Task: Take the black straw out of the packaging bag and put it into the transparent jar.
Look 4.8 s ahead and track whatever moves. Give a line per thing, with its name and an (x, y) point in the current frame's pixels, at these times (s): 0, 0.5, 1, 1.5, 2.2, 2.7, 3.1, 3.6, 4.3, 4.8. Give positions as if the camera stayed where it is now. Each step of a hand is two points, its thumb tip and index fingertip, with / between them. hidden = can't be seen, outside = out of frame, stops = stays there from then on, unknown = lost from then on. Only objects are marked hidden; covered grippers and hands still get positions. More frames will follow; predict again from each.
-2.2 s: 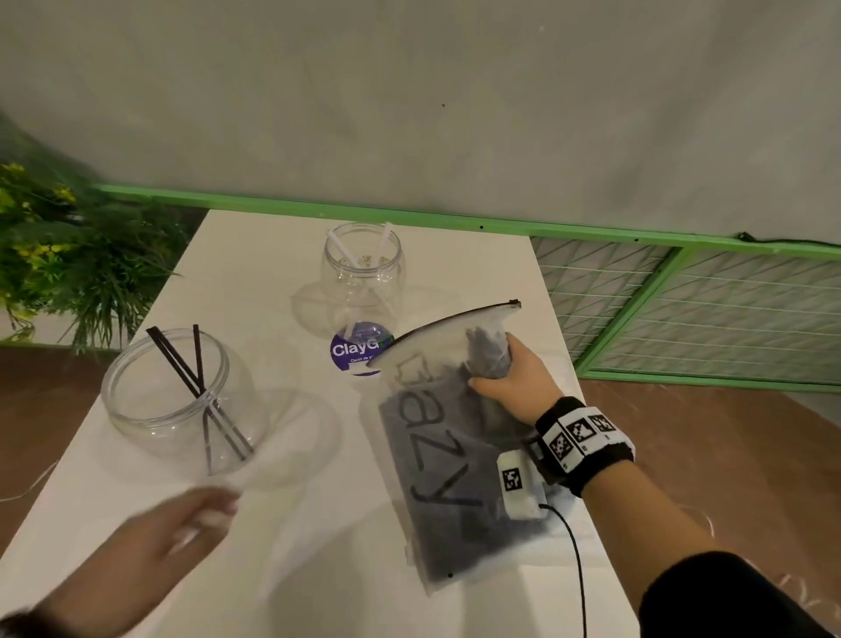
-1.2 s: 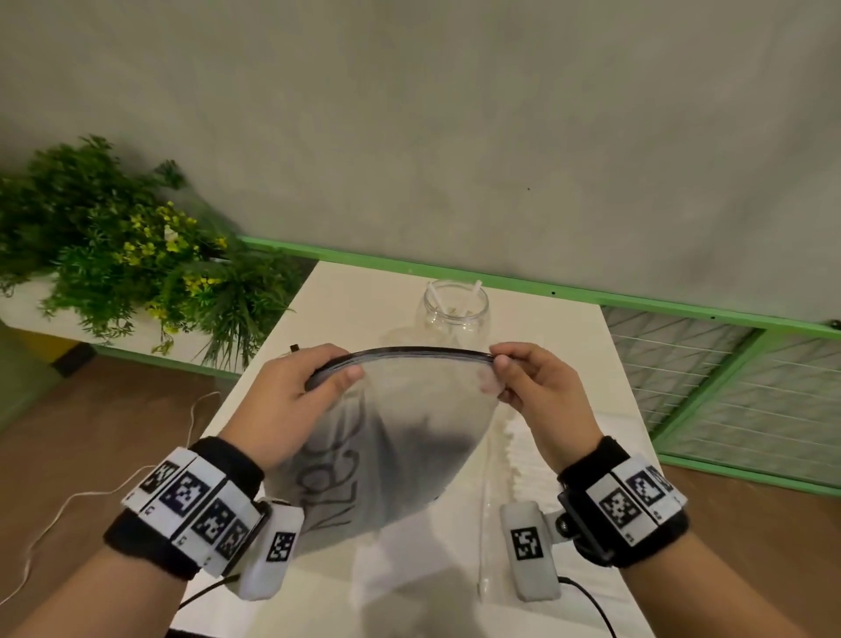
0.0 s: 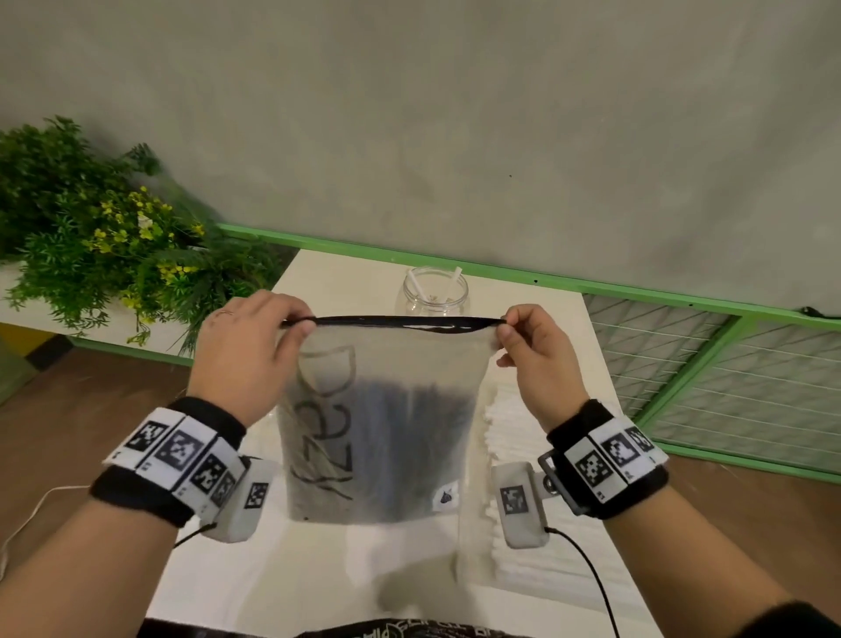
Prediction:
frosted Dazy zip bag: (384, 418) (375, 410) (390, 422) (382, 432) (386, 429) (389, 394) (402, 401) (377, 410) (372, 422) (368, 458)
bundle of black straws: hidden hidden hidden hidden hidden hidden hidden hidden (354, 394) (372, 408)
left hand: (307, 321)/(306, 322) (275, 316)/(271, 306) (368, 337)/(359, 321) (375, 355)/(383, 351) (307, 335)/(326, 332) (296, 300)/(288, 328) (311, 357)/(349, 335) (336, 358)/(331, 324) (368, 423)/(332, 306) (370, 423)/(352, 398)
right hand: (503, 329)/(504, 329) (498, 321)/(496, 318) (490, 326)/(490, 327) (395, 363)/(401, 340) (453, 350)/(478, 381) (446, 279)/(478, 310) (488, 349)/(462, 344) (458, 363)/(429, 367) (417, 458)/(415, 457) (419, 445)/(414, 429)

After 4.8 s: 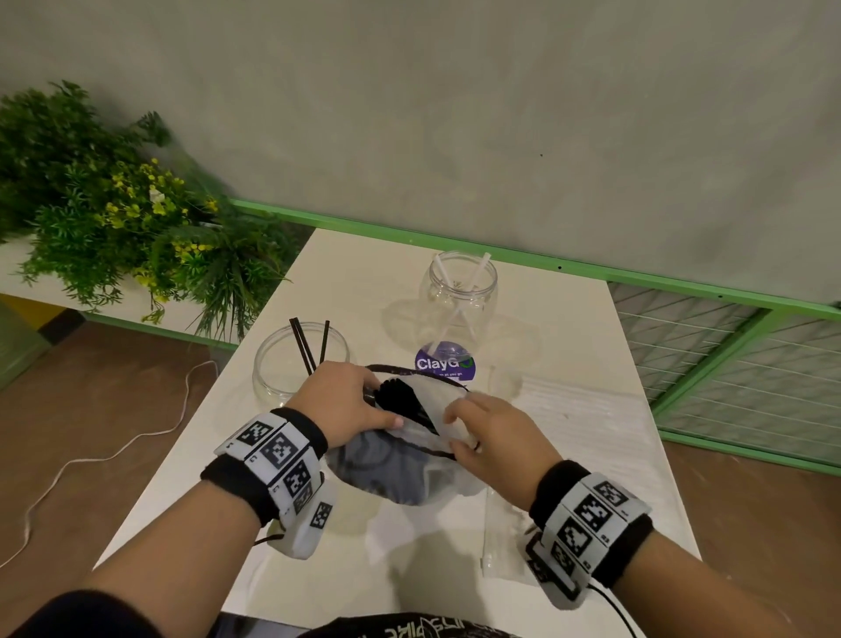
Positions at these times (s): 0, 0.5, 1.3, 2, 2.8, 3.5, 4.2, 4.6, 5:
frosted Dazy zip bag: (401, 454) (392, 466) (391, 465) (399, 476) (414, 454) (392, 454) (382, 475) (402, 470) (391, 477)
bundle of black straws: (405, 403) (397, 404) (399, 399) (410, 402) (425, 394) (419, 390) (429, 400) (404, 408) (412, 414)
left hand: (404, 419)/(383, 390) (378, 391)/(358, 398) (376, 430)/(358, 387) (382, 432)/(380, 411) (359, 411)/(359, 394) (368, 428)/(364, 413) (398, 407)/(352, 390) (360, 398)/(364, 389) (365, 398)/(372, 379)
right hand: (455, 442)/(449, 426) (436, 430)/(442, 427) (414, 464)/(432, 416) (398, 425)/(396, 354) (472, 386)/(436, 377) (433, 424)/(417, 417) (410, 486)/(417, 481) (419, 413)/(413, 379) (383, 427)/(382, 407)

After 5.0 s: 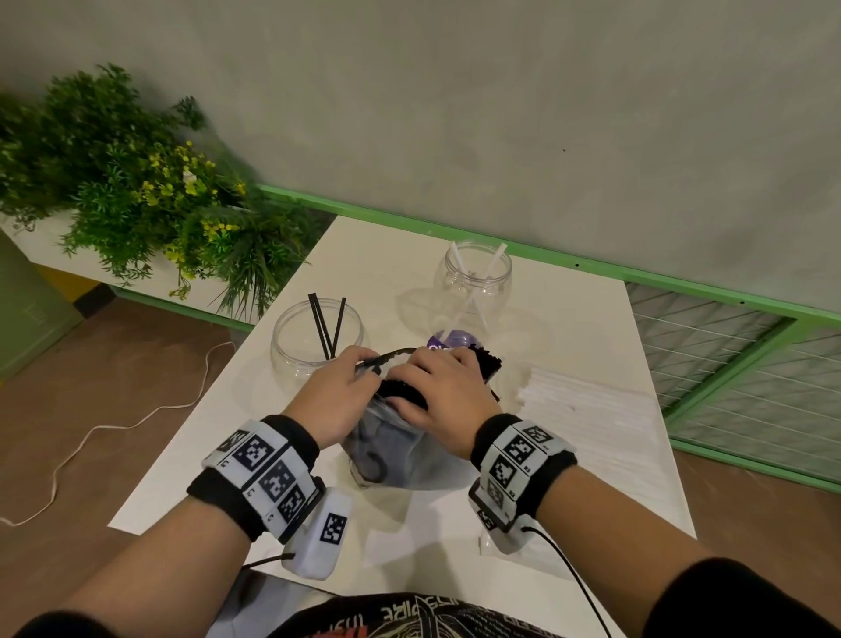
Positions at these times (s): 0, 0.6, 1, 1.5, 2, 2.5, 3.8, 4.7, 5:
frosted Dazy zip bag: (397, 445) (397, 440) (410, 430) (406, 436) (409, 438) (408, 425) (397, 446) (431, 436) (431, 434)
bundle of black straws: (420, 387) (421, 383) (431, 376) (420, 383) (430, 377) (456, 368) (430, 373) (442, 373) (441, 370)
left hand: (376, 368)/(383, 352) (375, 362)/(384, 343) (360, 363)/(375, 344) (369, 371)/(391, 376) (403, 391)/(390, 397) (398, 419)/(376, 398) (385, 397)/(386, 378) (384, 394)/(393, 374) (383, 392)/(398, 369)
right hand: (392, 397)/(392, 380) (397, 396)/(385, 367) (431, 369)/(437, 372) (416, 380)/(419, 373) (426, 387)/(430, 360) (423, 436)/(429, 402) (409, 438)/(416, 399) (475, 377)/(507, 314) (466, 383)/(485, 326)

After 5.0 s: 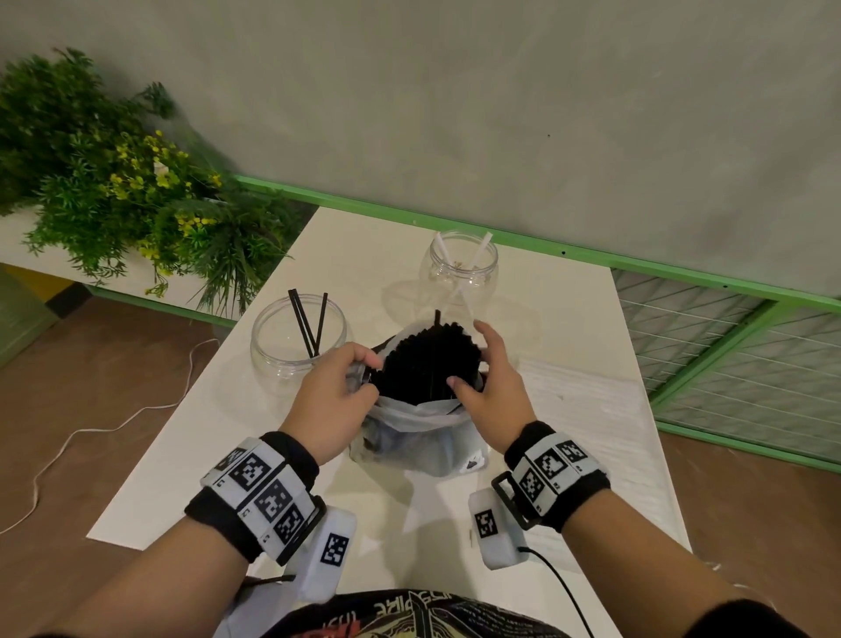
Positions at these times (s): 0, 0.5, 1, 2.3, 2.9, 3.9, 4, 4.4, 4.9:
frosted Dazy zip bag: (418, 431) (415, 433) (396, 425) (416, 417) (412, 433) (413, 431) (412, 433) (402, 432) (402, 432)
bundle of black straws: (427, 366) (426, 371) (440, 365) (441, 363) (442, 367) (446, 369) (445, 371) (452, 360) (456, 360)
left hand: (367, 390)/(382, 367) (375, 390)/(386, 368) (373, 387)/(384, 363) (394, 402)/(395, 341) (408, 397)/(405, 369) (396, 400)/(391, 375) (400, 407)/(394, 378) (411, 408)/(417, 373) (405, 403)/(413, 369)
right hand: (453, 377)/(471, 319) (453, 386)/(451, 314) (409, 450)/(412, 405) (437, 411)/(427, 416) (427, 405)/(433, 390) (433, 417)/(441, 377) (431, 414)/(442, 376) (411, 411)/(423, 374) (412, 409)/(413, 366)

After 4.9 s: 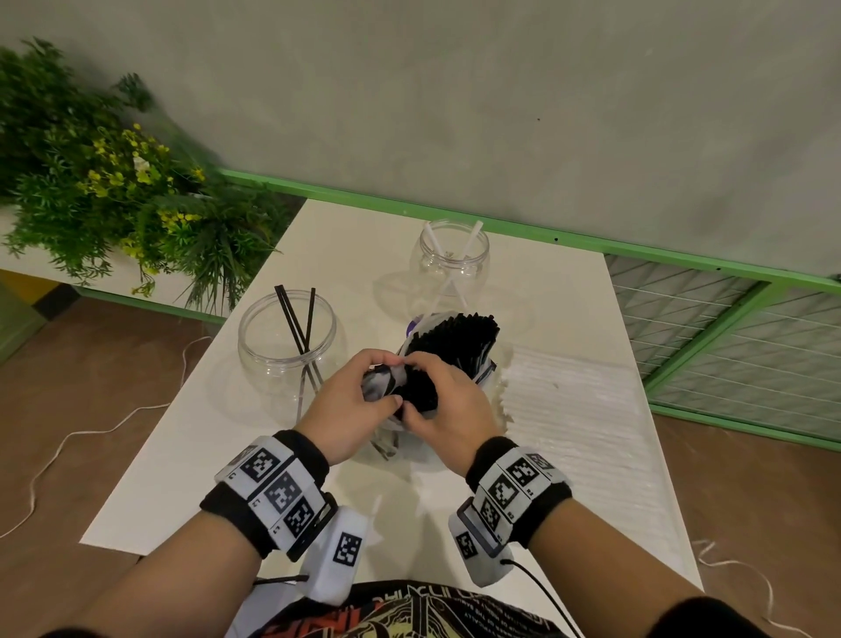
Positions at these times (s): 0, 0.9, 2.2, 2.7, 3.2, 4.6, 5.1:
left hand: (396, 398)/(404, 363) (388, 388)/(390, 356) (389, 409)/(402, 349) (407, 375)/(398, 363) (383, 393)/(394, 351) (370, 379)/(378, 354) (401, 375)/(397, 349)
right hand: (404, 404)/(403, 361) (434, 412)/(429, 385) (408, 415)/(416, 388) (397, 422)/(408, 388) (394, 414)/(403, 372) (455, 351)/(474, 336) (418, 436)/(421, 413)

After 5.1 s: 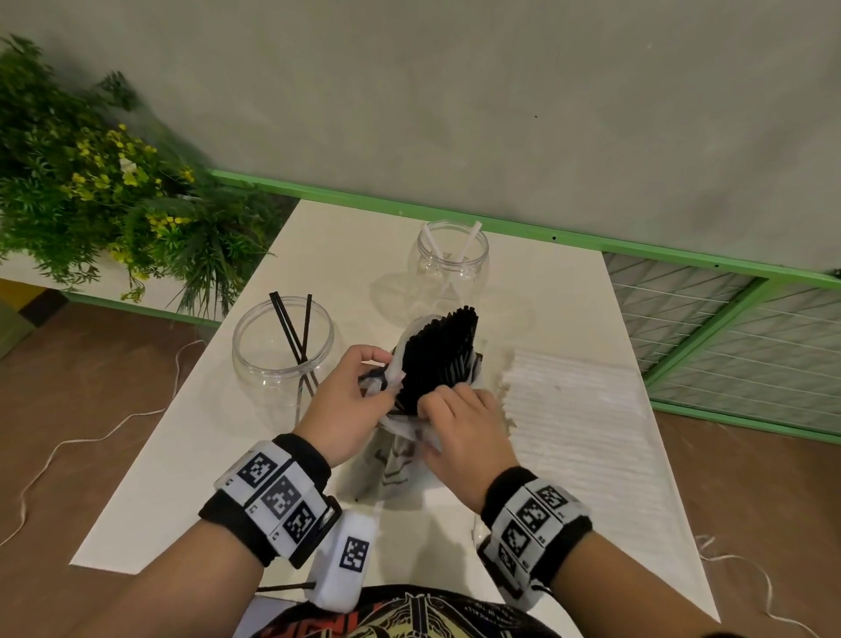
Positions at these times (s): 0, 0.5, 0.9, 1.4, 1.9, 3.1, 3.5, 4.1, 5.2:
frosted Dazy zip bag: (401, 441) (398, 446) (398, 449) (406, 458) (415, 450) (406, 442) (405, 407) (406, 412) (428, 452)
bundle of black straws: (436, 358) (433, 363) (440, 363) (445, 372) (456, 373) (457, 400) (459, 391) (460, 410) (466, 393)
left hand: (403, 385)/(398, 358) (396, 406)/(389, 375) (404, 411)/(407, 400) (416, 416)/(422, 401) (408, 420)/(429, 388) (408, 384)/(423, 391) (407, 374)/(426, 382) (422, 372)/(429, 391) (432, 447)/(420, 395)
right hand: (421, 446)/(424, 423) (416, 448)/(424, 442) (407, 429)/(430, 387) (425, 434)/(434, 409) (419, 424)/(423, 423) (443, 450)/(449, 412) (431, 452)/(471, 369) (437, 466)/(470, 385) (458, 439)/(491, 355)

